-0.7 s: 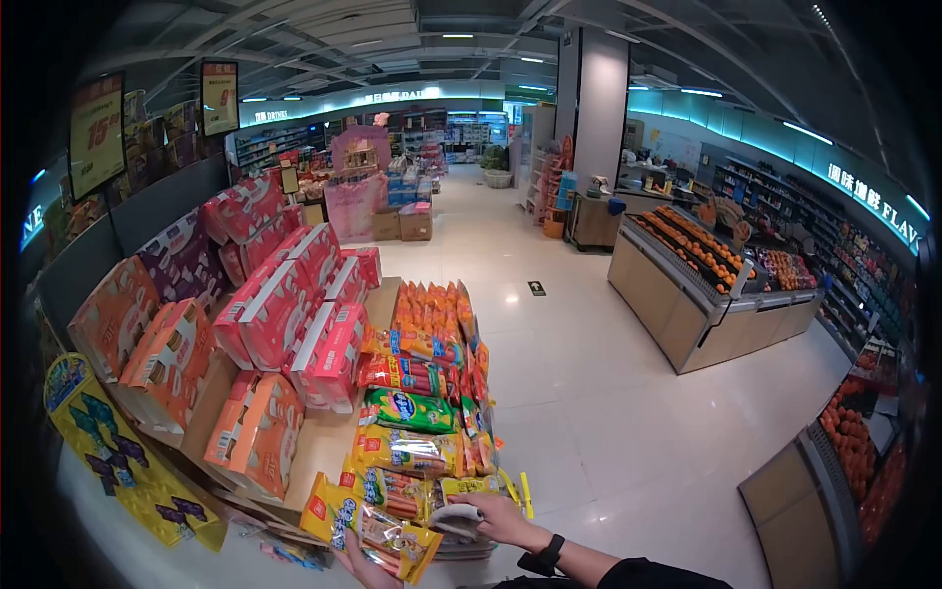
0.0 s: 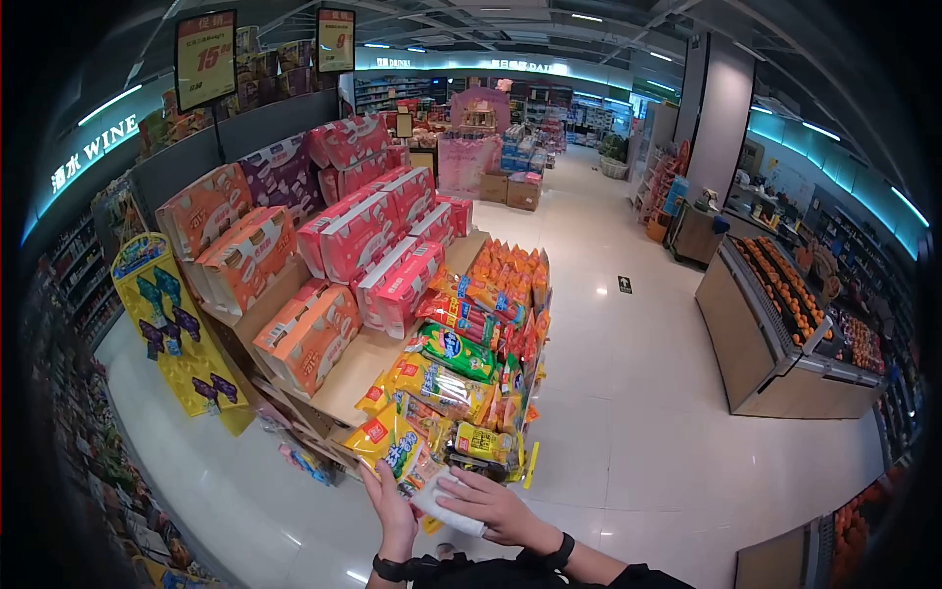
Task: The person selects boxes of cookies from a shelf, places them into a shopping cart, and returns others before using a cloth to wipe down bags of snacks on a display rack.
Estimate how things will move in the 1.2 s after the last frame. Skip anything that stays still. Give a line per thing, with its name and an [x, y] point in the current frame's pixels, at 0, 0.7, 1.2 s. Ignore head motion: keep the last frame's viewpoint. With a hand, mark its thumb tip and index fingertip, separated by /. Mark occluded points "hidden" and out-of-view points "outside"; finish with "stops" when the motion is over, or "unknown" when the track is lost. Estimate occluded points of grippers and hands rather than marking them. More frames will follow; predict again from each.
yellow sausage snack bag: [403, 462] [381, 526] [428, 538]
white cloth: [446, 505] [475, 533] [489, 525]
left hand: [378, 463]/[374, 445] [350, 534]/[340, 514] [397, 541]/[387, 519]
right hand: [465, 520]/[437, 498] [484, 535]/[464, 518] [485, 540]/[473, 521]

